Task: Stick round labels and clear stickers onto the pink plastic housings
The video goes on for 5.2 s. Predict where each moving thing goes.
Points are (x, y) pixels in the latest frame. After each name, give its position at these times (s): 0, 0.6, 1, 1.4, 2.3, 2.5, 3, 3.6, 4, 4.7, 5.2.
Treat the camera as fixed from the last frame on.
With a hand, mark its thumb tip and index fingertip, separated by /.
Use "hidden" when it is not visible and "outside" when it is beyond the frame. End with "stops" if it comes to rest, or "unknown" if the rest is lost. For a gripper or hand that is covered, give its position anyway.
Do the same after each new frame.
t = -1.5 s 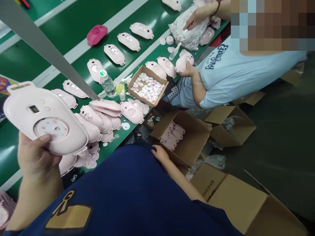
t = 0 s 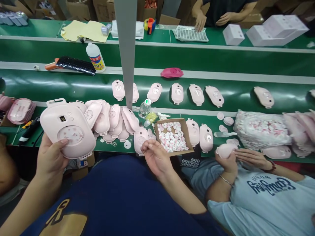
pink housing with square window: (68, 130) (76, 135) (92, 137) (101, 135) (96, 131) (102, 134) (118, 152) (100, 150) (56, 142) (84, 112) (120, 133)
small clear squeeze bottle: hidden hidden (152, 125) (144, 150) (133, 166) (122, 161) (139, 158) (151, 124) (148, 125) hidden hidden
left hand: (72, 139)/(61, 127) (77, 139)/(68, 131) (87, 145)/(84, 133) (96, 143)/(91, 127) (99, 139)/(89, 123) (106, 144)/(102, 124) (97, 146)/(116, 139) (87, 164)/(96, 147) (39, 151)/(50, 137) (68, 116)/(83, 105) (71, 107)/(78, 106)
right hand: (147, 145)/(149, 144) (146, 130)/(150, 124) (147, 126)/(151, 123) (140, 159)/(140, 145) (128, 171)/(124, 156) (126, 163)/(118, 151) (139, 165)/(132, 150) (148, 126)/(151, 122) (144, 126)/(147, 122) (106, 127)/(116, 118) (114, 136)/(123, 135)

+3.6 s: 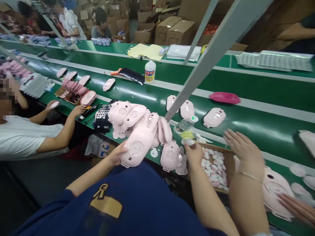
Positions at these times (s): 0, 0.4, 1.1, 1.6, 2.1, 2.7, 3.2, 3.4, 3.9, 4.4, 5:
pink housing with square window: (138, 144) (110, 124) (135, 107) (155, 135) (157, 124) stops
small clear squeeze bottle: (190, 141) (183, 140) hidden hidden hidden hidden hidden hidden hidden hidden hidden
pink housing with round hole: hidden hidden (116, 103) (116, 103) (116, 103) (116, 103) (125, 108) (125, 107) (124, 97) (134, 106) (128, 100)
left hand: (129, 150)/(135, 140) (103, 126)/(108, 120) (127, 109)/(136, 103) (127, 102)/(131, 103) (118, 105)/(118, 103) (116, 110)/(116, 109) (124, 110)/(119, 109) (124, 109)/(119, 107) (121, 95)/(125, 97) (134, 103)/(142, 103) (130, 105)/(136, 102)
right hand: (185, 142)/(189, 140) (179, 141)/(183, 138) (150, 126)/(160, 123) (152, 138)/(158, 140) (154, 128)/(161, 127) (185, 143)/(193, 141) (182, 160)/(183, 155) (180, 148)/(184, 148) (186, 145)/(183, 146) (134, 122)/(137, 110) (130, 117)/(130, 108)

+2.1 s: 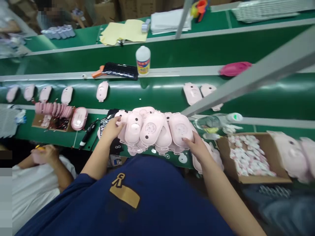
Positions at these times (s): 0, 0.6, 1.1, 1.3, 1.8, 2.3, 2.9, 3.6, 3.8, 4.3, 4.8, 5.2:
pink housing with round hole: (121, 125) (121, 125) (136, 125) (137, 125) (141, 119) (172, 139) (158, 131) (155, 121) (163, 123) (174, 140) (170, 134) (168, 146)
left hand: (124, 122)/(121, 117) (124, 128)/(122, 126) (135, 127)/(128, 127) (136, 126)/(129, 126) (136, 118)/(136, 114) (167, 130)/(166, 118) (160, 135)/(157, 118) (155, 123)/(148, 108) (162, 127)/(153, 111) (175, 139)/(168, 120) (171, 142)/(170, 120) (170, 143)/(167, 121)
right hand: (181, 137)/(184, 130) (224, 144)/(230, 137) (220, 160)/(216, 153) (211, 146)/(213, 143) (222, 145)/(216, 144) (172, 155)/(171, 138) (163, 149)/(160, 136) (233, 149)/(230, 151) unknown

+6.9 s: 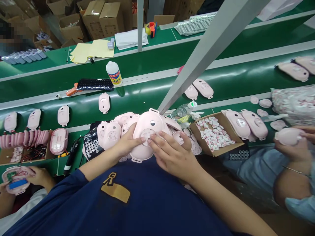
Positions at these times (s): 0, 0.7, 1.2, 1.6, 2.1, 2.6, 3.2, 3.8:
pink housing with round hole: (147, 135) (143, 129) (129, 91) (129, 96) (136, 97) stops
pink housing with square window: (104, 103) (104, 103) (104, 103) (104, 103) (109, 95) (139, 135) (154, 129) (150, 135)
left hand: (148, 138)/(145, 123) (144, 130)/(143, 118) (130, 97)/(127, 91) (125, 94)/(123, 94) (112, 97)/(109, 96) (138, 137)/(135, 127) (127, 135)/(124, 129) (126, 129)/(125, 129)
right hand: (156, 152)/(148, 142) (150, 153)/(143, 134) (167, 155)/(166, 144) (172, 169)/(170, 161) (161, 158)/(157, 151) (154, 149)/(150, 139) (162, 131)/(161, 122) (173, 133)/(173, 125)

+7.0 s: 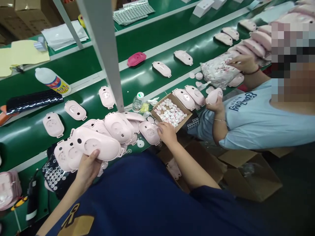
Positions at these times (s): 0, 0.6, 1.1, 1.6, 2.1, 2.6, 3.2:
pink housing with round hole: (97, 144) (150, 128) (151, 138) (146, 142) (137, 138) (89, 131) (117, 130)
left hand: (100, 146)/(96, 136) (133, 137)/(123, 130) (143, 138)/(137, 127) (151, 147)/(136, 134) (137, 141)/(127, 132) (101, 137)/(93, 128) (115, 135)/(114, 123)
right hand: (155, 128)/(152, 126) (165, 117)/(161, 118) (159, 152)/(149, 146) (155, 145)/(150, 147) (156, 135)/(157, 138) (144, 143)/(139, 138) (115, 133)/(129, 109)

